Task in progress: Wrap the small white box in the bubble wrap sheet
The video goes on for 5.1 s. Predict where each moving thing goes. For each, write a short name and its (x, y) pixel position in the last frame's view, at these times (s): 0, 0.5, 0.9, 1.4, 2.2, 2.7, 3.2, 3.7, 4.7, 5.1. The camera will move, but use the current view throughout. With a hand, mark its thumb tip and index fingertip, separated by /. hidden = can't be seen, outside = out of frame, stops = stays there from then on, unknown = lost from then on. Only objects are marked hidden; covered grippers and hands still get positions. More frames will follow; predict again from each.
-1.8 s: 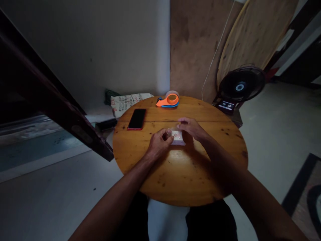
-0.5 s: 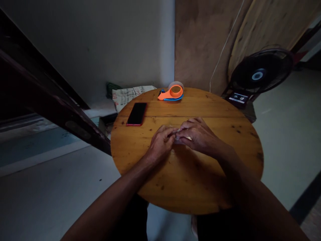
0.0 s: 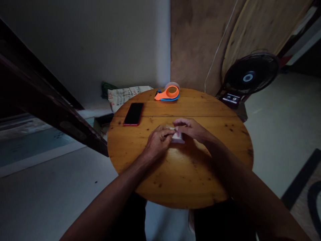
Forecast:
left hand: (171, 135)/(177, 133) (173, 136)/(177, 136) (173, 136)/(177, 138) (173, 137)/(177, 137) (173, 137)/(177, 136) (174, 136)/(178, 135) (170, 129)/(170, 131) (173, 134)/(169, 137) (165, 132)/(166, 136) (168, 135)/(167, 134)
right hand: (176, 127)/(173, 125) (176, 132)/(171, 127) (177, 132)/(172, 126) (177, 133)/(171, 123) (176, 131)/(171, 123) (176, 127)/(172, 123) (175, 129)/(170, 125) (175, 132)/(170, 125) (179, 125)/(176, 122) (179, 133)/(174, 124)

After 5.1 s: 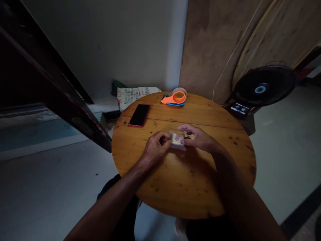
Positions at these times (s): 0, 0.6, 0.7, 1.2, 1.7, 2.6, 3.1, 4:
left hand: (170, 141)/(169, 140) (173, 144)/(175, 138) (173, 144)/(175, 138) (173, 144)/(175, 138) (173, 143)/(175, 139) (174, 144)/(179, 140) stops
right hand: (181, 141)/(177, 130) (184, 131)/(182, 126) (184, 131)/(183, 124) (180, 128)/(179, 129) (179, 137)/(176, 139) (181, 141)/(180, 143) (179, 135)/(177, 125) (181, 139)/(176, 126)

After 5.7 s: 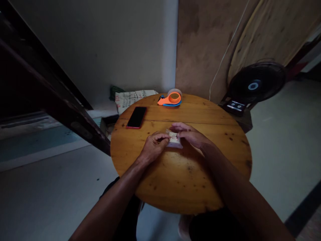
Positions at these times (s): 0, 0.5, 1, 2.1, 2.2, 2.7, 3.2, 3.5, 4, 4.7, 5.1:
right hand: (178, 137)/(172, 126) (179, 132)/(175, 124) (178, 131)/(175, 127) (178, 129)/(179, 131) (178, 128)/(179, 131) (177, 136)/(177, 131) (175, 128)/(176, 126) (175, 131)/(176, 133) (175, 138)/(173, 139) (178, 141)/(175, 142) (179, 135)/(178, 138)

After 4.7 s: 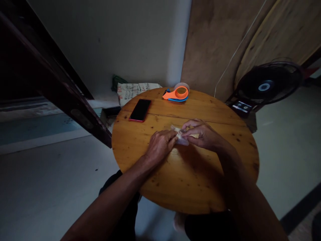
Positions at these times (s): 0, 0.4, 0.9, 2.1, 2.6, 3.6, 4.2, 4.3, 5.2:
left hand: (176, 138)/(180, 135) (174, 140)/(182, 137) (174, 140)/(183, 137) (175, 140)/(183, 138) (171, 130)/(174, 130) (172, 135)/(175, 137) (171, 136)/(175, 138) (171, 136)/(175, 138) (174, 133)/(172, 136)
right hand: (185, 138)/(181, 139) (186, 132)/(184, 135) (182, 131)/(180, 121) (183, 134)/(179, 121) (192, 123)/(190, 117) (181, 134)/(181, 133) (187, 133)/(183, 122) (186, 137)/(181, 123) (192, 117)/(191, 116)

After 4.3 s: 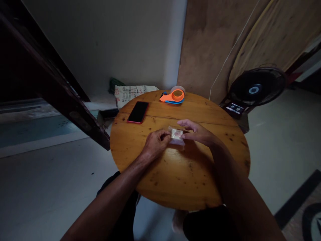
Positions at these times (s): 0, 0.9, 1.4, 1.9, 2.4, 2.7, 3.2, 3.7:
small white box: (177, 136) (178, 140) (177, 147) (176, 147) (175, 141) stops
bubble wrap sheet: (177, 137) (181, 132) (182, 136) (180, 138) (176, 132) (177, 132) (177, 131) (173, 131)
left hand: (168, 137)/(172, 138) (171, 134)/(169, 137) (173, 137)/(171, 141) (175, 140)/(175, 135) (159, 134)/(163, 129) (164, 133)/(167, 121) (164, 140)/(170, 135) (165, 139)/(168, 137)
right hand: (182, 137)/(177, 124) (188, 118)/(186, 118) (195, 114)/(194, 115) (182, 128)/(178, 131) (190, 129)/(192, 135) (192, 133)/(189, 135) (192, 134)/(191, 139) (187, 132)/(183, 133)

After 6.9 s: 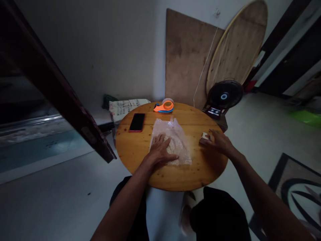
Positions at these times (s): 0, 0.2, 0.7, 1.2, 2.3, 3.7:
left hand: (178, 158)/(171, 139) (177, 157)/(171, 138) (175, 153)/(168, 137) (171, 135)/(167, 127) unknown

